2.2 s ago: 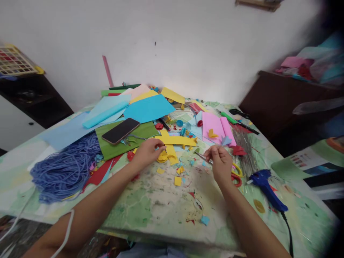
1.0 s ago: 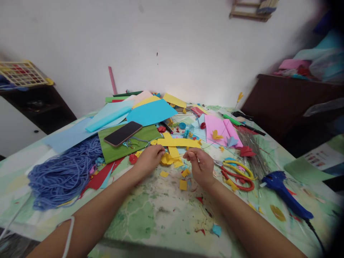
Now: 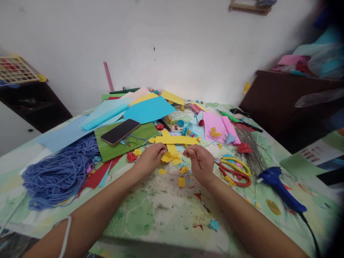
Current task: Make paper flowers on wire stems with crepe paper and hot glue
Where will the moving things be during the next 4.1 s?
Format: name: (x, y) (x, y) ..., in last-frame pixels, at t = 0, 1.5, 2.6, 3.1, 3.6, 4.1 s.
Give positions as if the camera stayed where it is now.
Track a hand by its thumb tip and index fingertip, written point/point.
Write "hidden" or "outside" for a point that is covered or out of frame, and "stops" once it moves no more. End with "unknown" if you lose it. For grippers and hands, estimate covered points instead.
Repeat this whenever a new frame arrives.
yellow paper flower on wire stem: (246, 89) (182, 146) (180, 152) (216, 132) (231, 139) (238, 132)
left hand: (165, 150)/(166, 154) (174, 153)/(174, 154) (175, 153)/(169, 152) (168, 154)/(172, 155) (167, 154)/(170, 156) (164, 152)/(167, 153)
right hand: (190, 150)/(185, 156) (184, 145)/(180, 147) (174, 159)/(172, 157) (213, 133)/(207, 136) (223, 138)/(225, 139) (234, 133)/(237, 133)

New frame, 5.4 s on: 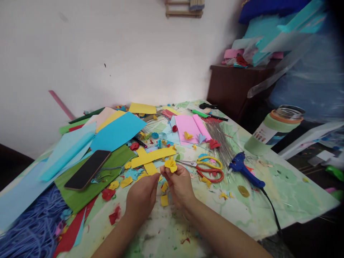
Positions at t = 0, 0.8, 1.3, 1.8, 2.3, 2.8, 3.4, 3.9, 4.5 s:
yellow paper flower on wire stem: (171, 165) (167, 172) (177, 160) (195, 157) (200, 149) (195, 149) (215, 147) stops
left hand: (157, 181)/(160, 177) (157, 182)/(159, 177) (155, 181)/(159, 177) (127, 164)/(126, 162) (139, 173)/(141, 175) (144, 179)/(146, 178) (135, 175)/(137, 176) stops
right hand: (165, 168)/(167, 167) (161, 174)/(160, 171) (171, 165)/(172, 163) (182, 155)/(181, 156) (189, 153)/(188, 154) (184, 155)/(184, 157) (207, 148)/(205, 152) (204, 149)/(202, 153) (204, 150)/(201, 154)

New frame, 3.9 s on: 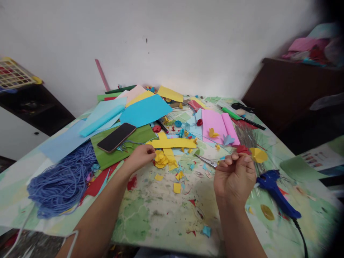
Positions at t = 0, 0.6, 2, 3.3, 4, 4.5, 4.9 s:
yellow paper petal piece: hidden hidden hidden hidden hidden (164, 161) (170, 156)
left hand: (155, 155)/(154, 157) (156, 154)/(155, 159) (159, 159)/(155, 162) (159, 160)/(157, 163) (159, 161)/(157, 163) (160, 160)/(158, 164) (166, 156)/(164, 160)
right hand: (247, 154)/(240, 157) (246, 154)/(239, 158) (248, 155)/(241, 159) (248, 155)/(242, 160) (249, 156)/(243, 160) (248, 156)/(241, 160) (237, 155)/(234, 159)

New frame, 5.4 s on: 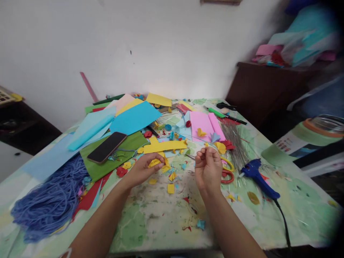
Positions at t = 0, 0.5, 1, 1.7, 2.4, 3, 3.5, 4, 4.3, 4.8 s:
yellow paper flower on wire stem: (220, 148) (215, 145) (198, 149) (199, 151) (194, 156) (187, 158) (187, 158) (181, 163) (173, 160) (179, 166)
yellow paper petal piece: (156, 162) (181, 148) hidden hidden hidden hidden hidden hidden hidden hidden
left hand: (163, 163)/(163, 164) (178, 153)/(175, 152) (182, 161)/(192, 152) (168, 167)/(180, 161) (161, 163)/(172, 158) (178, 163)/(180, 162) (177, 164)/(180, 160) (171, 165)/(177, 163) (167, 163)/(169, 167) (169, 166)/(172, 168)
right hand: (209, 147)/(208, 151) (195, 152)/(191, 151) (187, 158)/(179, 161) (193, 157)/(196, 153) (191, 156)/(190, 156) (184, 161)/(183, 158) (184, 160)/(183, 159) (179, 166)/(181, 159) (191, 156)/(190, 156) (176, 169)/(176, 165)

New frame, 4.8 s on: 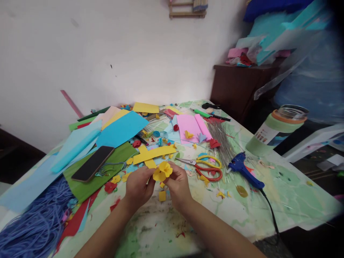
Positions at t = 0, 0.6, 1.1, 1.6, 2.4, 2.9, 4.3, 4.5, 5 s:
yellow paper flower on wire stem: (163, 171) (166, 168) (169, 167) (163, 163) (166, 167) (166, 167) hidden (17, 131) (32, 126)
left hand: (154, 173)/(158, 174) (157, 173)/(159, 174) (160, 174)/(161, 175) (155, 170)/(157, 166) (160, 172)/(159, 171) (159, 173)/(162, 172) unknown
right hand: (158, 176)/(159, 172) (160, 173)/(163, 169) (162, 171)/(165, 167) (162, 170)/(172, 159) (165, 165)/(166, 168) (168, 165)/(167, 168) (156, 171)/(154, 174) (146, 170)/(148, 169) (152, 167)/(152, 170)

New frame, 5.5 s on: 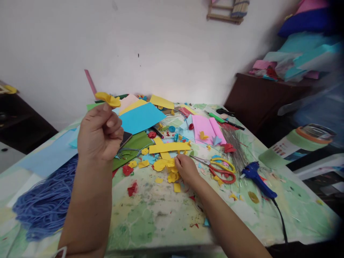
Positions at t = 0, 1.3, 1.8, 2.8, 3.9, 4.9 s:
yellow paper flower on wire stem: (108, 100) (129, 105) (124, 104) (127, 110) (158, 128) (170, 128)
yellow paper petal piece: hidden (175, 164) (174, 163) (178, 160) (173, 165) (171, 137)
left hand: (112, 108)/(105, 115) (131, 112)/(127, 117) (127, 111)/(122, 116) (131, 115)/(132, 114) (161, 131)/(160, 132) (174, 132)/(172, 133)
right hand: (176, 158)/(176, 165) (177, 157)/(178, 164) (176, 156)/(176, 161) (179, 156)/(177, 155) (176, 160)/(177, 164) (171, 144)/(172, 149)

